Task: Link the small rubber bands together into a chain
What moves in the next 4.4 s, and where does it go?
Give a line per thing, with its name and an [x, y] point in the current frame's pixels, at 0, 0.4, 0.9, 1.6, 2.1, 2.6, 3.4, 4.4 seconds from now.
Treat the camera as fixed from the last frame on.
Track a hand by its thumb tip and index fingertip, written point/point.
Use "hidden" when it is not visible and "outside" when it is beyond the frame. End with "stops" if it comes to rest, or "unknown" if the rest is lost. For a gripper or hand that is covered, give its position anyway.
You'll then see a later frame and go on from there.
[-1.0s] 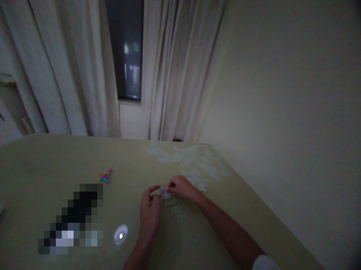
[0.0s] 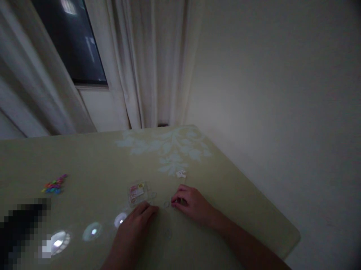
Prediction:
bunch of small pale rubber bands: [168, 204] [168, 204] [168, 204] [168, 204] [168, 204] [163, 218] [159, 214] [159, 214]
left hand: [148, 214]/[158, 212] [141, 214]/[151, 211] [145, 213]/[152, 213] [148, 208]/[151, 211] [155, 208]/[156, 208] [158, 216]/[163, 217] stops
right hand: [172, 205]/[171, 204] [163, 242]/[163, 234] [167, 233]/[168, 229] [169, 221]/[171, 218] [174, 224]/[174, 223] [164, 216]/[167, 215] [166, 205]/[166, 204] [166, 207]/[166, 210]

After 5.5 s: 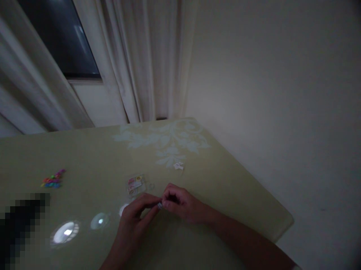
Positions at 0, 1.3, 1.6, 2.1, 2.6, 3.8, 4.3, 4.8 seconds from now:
bunch of small pale rubber bands: [160, 205] [154, 199] [146, 197] [147, 196] [153, 201] [154, 200] [151, 192] [149, 188]
left hand: [159, 206]/[162, 203] [154, 199]/[155, 193] [147, 196]/[148, 193] [147, 196]/[148, 192] [152, 201]/[154, 198] [152, 201]/[157, 196] [150, 194]/[152, 188] [149, 189]/[150, 186]
right hand: [162, 206]/[165, 207] [155, 195]/[157, 199] [156, 198]/[157, 195] [159, 206]/[158, 203] [155, 200]/[157, 203] [158, 197]/[161, 201] [159, 178]/[160, 178] [166, 157]/[165, 159]

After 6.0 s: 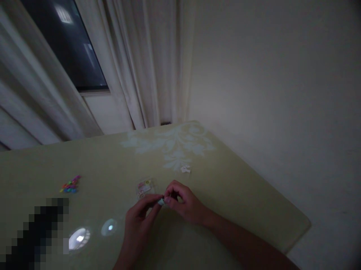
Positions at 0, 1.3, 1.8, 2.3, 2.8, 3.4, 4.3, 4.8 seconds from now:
bunch of small pale rubber bands: [161, 202] [162, 200] [163, 198] [163, 198] [164, 197] [163, 200] [154, 184] [156, 190]
left hand: [161, 202]/[163, 198] [160, 201]/[163, 196] [161, 200]/[162, 195] [161, 200]/[163, 193] [160, 200]/[164, 190] [162, 201]/[166, 190] [139, 188]/[144, 179] [146, 192]/[140, 179]
right hand: [164, 199]/[166, 200] [162, 205]/[164, 199] [162, 204]/[164, 199] [163, 204]/[164, 200] [164, 203]/[164, 200] [165, 205]/[162, 205] [154, 188]/[154, 186] [150, 190]/[151, 193]

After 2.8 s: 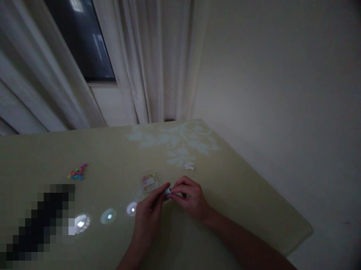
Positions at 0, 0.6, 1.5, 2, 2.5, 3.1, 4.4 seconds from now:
small clear plastic box: [150, 181] [150, 181] [150, 181] [147, 183] [158, 190] [160, 189] [188, 154]
clear lid piece with white sticker: [190, 167] [190, 167] [190, 167] [190, 167] [186, 165] [163, 185] [188, 152]
bunch of small pale rubber bands: [168, 191] [167, 194] [158, 178] [160, 184] [161, 190] [164, 189] hidden
left hand: [164, 194]/[168, 185] [166, 195]/[170, 185] [144, 180]/[149, 172] [150, 185]/[144, 172] [155, 196]/[151, 177] [157, 197]/[156, 179] [157, 188]/[160, 179]
right hand: [168, 197]/[168, 194] [168, 199]/[166, 199] [158, 182]/[158, 180] [153, 183]/[154, 186] [188, 175]/[186, 162] [163, 196]/[156, 185] [187, 156]/[184, 150]

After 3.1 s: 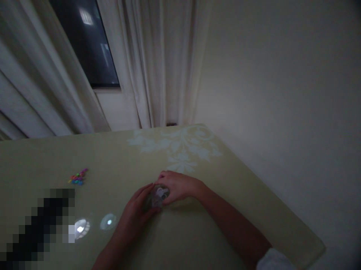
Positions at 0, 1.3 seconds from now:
small clear plastic box: [159, 197] [188, 159]
clear lid piece with white sticker: [161, 193] [188, 157]
left hand: [156, 204]/[156, 185] [156, 195]/[159, 186]
right hand: [161, 204]/[155, 192] [187, 161]/[184, 156]

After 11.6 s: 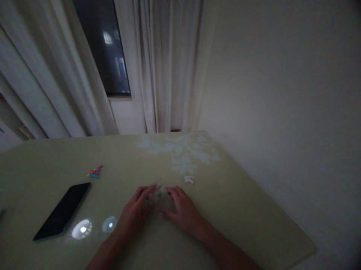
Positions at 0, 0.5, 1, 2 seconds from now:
small clear plastic box: [157, 195] [163, 201] [154, 196] [147, 197]
left hand: [150, 201]/[155, 186] [147, 203]/[162, 194] [143, 196]/[145, 178] [158, 210]/[161, 201]
right hand: [162, 209]/[165, 188] [159, 214]/[161, 192] [151, 211]/[156, 195] [159, 205]/[159, 202]

